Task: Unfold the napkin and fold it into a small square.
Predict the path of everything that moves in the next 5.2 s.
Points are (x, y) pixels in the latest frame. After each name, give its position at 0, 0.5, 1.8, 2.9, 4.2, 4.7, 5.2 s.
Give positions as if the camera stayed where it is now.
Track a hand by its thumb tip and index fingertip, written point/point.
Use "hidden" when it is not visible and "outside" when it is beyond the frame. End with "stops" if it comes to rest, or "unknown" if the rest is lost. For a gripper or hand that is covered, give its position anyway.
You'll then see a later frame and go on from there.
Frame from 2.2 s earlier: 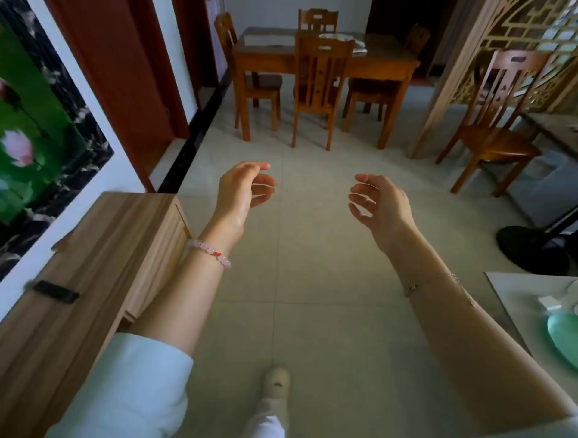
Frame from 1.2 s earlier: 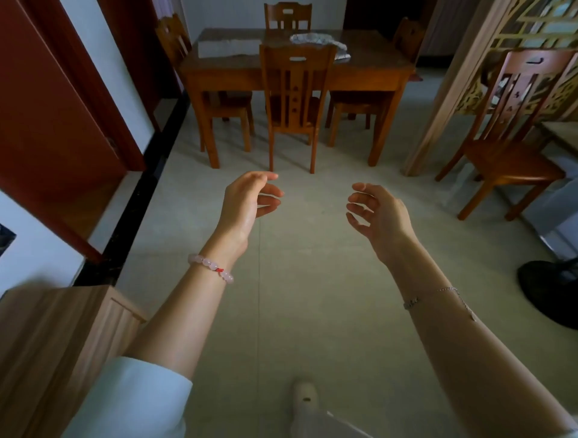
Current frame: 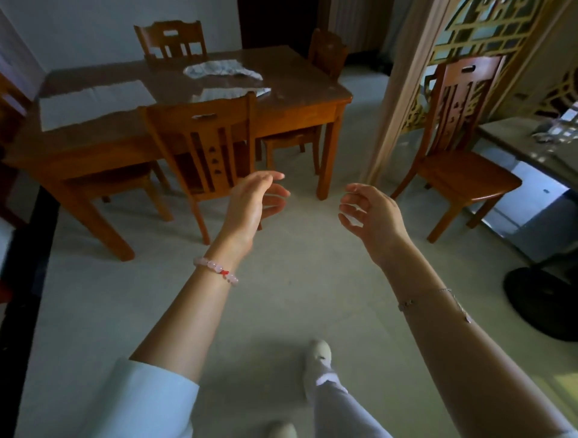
white napkin with black grid pattern: (219, 69) (219, 69) (219, 69) (219, 69) (260, 64) (266, 53) (265, 52)
left hand: (268, 177)/(284, 177) (289, 81)/(300, 83) (270, 42)/(274, 39) (241, 64)/(241, 65) (277, 64)/(272, 59) (292, 49)/(281, 57) (274, 44)/(276, 46)
right hand: (353, 190)/(346, 189) (346, 98)/(339, 97) (300, 45)/(296, 43) (258, 72)/(256, 73) (290, 67)/(289, 67) (290, 53)/(284, 56) (289, 44)/(284, 44)

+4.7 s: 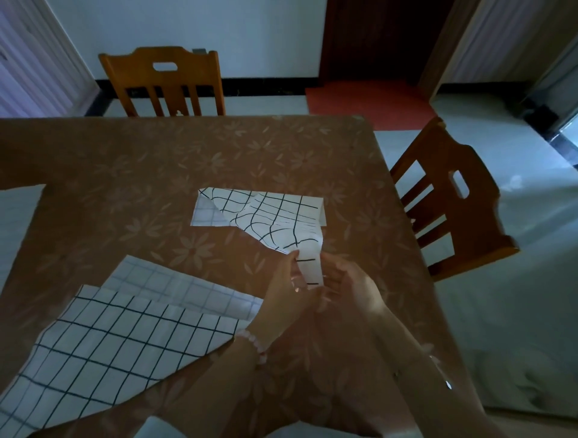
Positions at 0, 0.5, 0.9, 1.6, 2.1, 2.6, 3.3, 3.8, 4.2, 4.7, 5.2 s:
white napkin with black grid pattern: (274, 219) (268, 223) (291, 221) (285, 193) (288, 177) (291, 178) (294, 224) (293, 238) (294, 236) (290, 230) (291, 230)
left hand: (328, 287)/(305, 255) (286, 237)/(288, 246) (277, 160)/(276, 173) (223, 124)/(228, 130) (191, 94)/(196, 90) (184, 76)/(183, 69) (208, 154)/(207, 145) (213, 185)/(206, 172) (230, 209)/(227, 194) (295, 288)/(300, 269) (299, 299)/(307, 276)
right hand: (330, 260)/(312, 257) (333, 240)/(318, 232) (322, 227)/(328, 207) (383, 187)/(386, 183) (412, 138)/(406, 133) (399, 134)/(397, 128) (371, 167)/(372, 160) (351, 184)/(363, 168) (341, 204)/(355, 183) (348, 276)/(356, 252) (362, 308)/(344, 282)

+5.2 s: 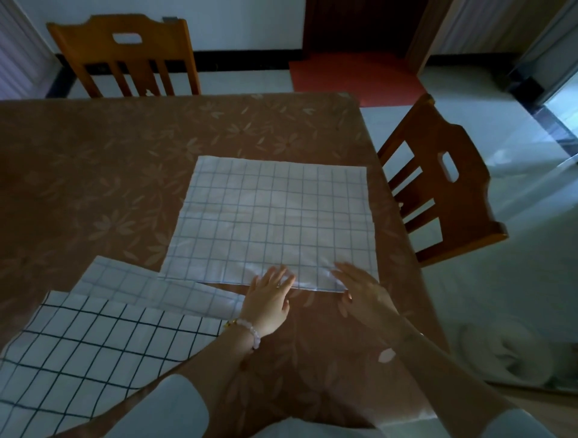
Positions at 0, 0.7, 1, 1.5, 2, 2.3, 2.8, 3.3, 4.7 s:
white napkin with black grid pattern: (275, 221) (291, 209) (304, 208) (298, 219) (289, 206) (284, 203) (283, 206) (285, 213) (299, 225)
left hand: (286, 295)/(293, 270) (279, 274)/(292, 257) (277, 280)/(288, 258) (278, 312)/(273, 294) (232, 276)/(218, 263) (220, 259)/(209, 251) (210, 251)/(202, 247) (214, 277)/(204, 255) (213, 259)/(216, 256)
right hand: (350, 300)/(332, 274) (345, 287)/(345, 285) (312, 286)/(309, 289) (281, 282)/(275, 283) (321, 287)/(320, 254) (319, 283)/(308, 261) (283, 287)/(284, 261) (317, 290)/(316, 286) (368, 246)/(366, 248)

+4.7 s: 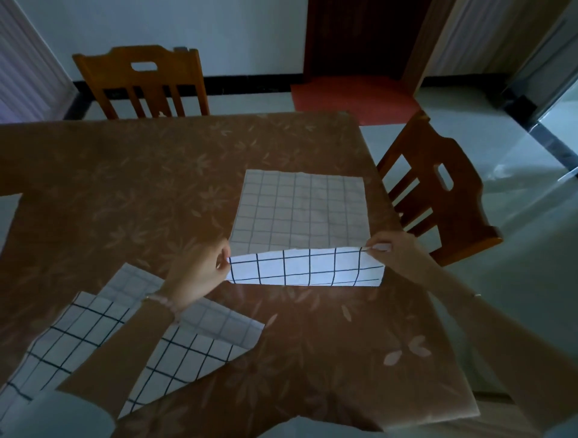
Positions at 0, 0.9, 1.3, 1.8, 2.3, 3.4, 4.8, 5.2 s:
white napkin with black grid pattern: (303, 230) (307, 217) (305, 237) (304, 225) (302, 201) (299, 203) (299, 194) (290, 215)
left hand: (223, 261)/(226, 258) (222, 215)/(224, 209) (226, 291)/(227, 293) (217, 246)/(220, 245) (231, 164)/(231, 164) (236, 164)/(236, 167) (241, 224)/(241, 226) unknown
right hand: (369, 249)/(367, 250) (385, 206)/(384, 196) (374, 274)/(376, 270) (376, 239)/(377, 238) (367, 169)/(367, 173) (343, 159)/(348, 162) (367, 213)/(366, 216) (363, 227)/(363, 231)

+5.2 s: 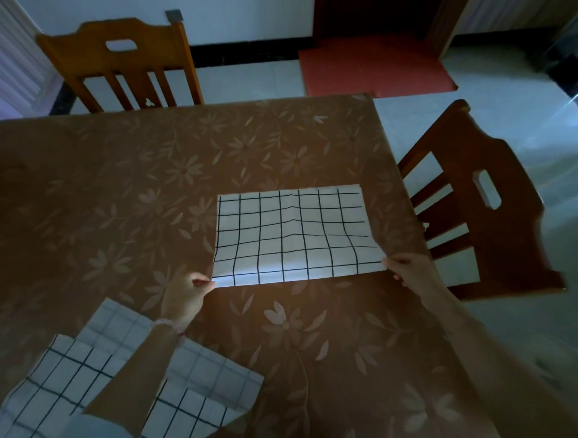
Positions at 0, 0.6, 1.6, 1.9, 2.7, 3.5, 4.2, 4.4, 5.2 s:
white napkin with black grid pattern: (294, 235) (289, 251) stops
right hand: (383, 258)/(383, 261) (374, 261)/(379, 271) (298, 258)/(296, 246) (299, 261)/(297, 243) (286, 220)/(286, 198) (287, 296)/(303, 260) (366, 295)/(360, 269) (383, 306)/(364, 271) (300, 315)/(294, 286)

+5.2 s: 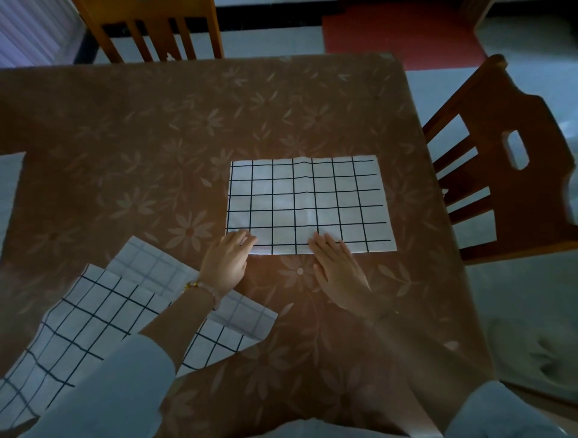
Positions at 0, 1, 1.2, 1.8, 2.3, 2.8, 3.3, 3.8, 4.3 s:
white napkin with black grid pattern: (307, 204) (329, 211) (333, 214) (332, 219) (312, 233) (319, 216) (318, 212) (317, 208) (312, 204)
left hand: (231, 263)/(250, 246) (297, 286)/(302, 278) (282, 284)/(292, 263) (253, 277)/(256, 276) (260, 257)/(256, 259) (269, 223)/(266, 227) (266, 203)/(261, 218) (266, 196)/(264, 200) (259, 198)/(261, 202)
right hand: (315, 260)/(311, 235) (329, 278)/(316, 270) (351, 281)/(333, 271) (360, 282)/(359, 266) (367, 271)/(373, 285) (373, 220)/(369, 222) (372, 198)/(368, 202) (369, 192)/(368, 195) (361, 186)/(363, 188)

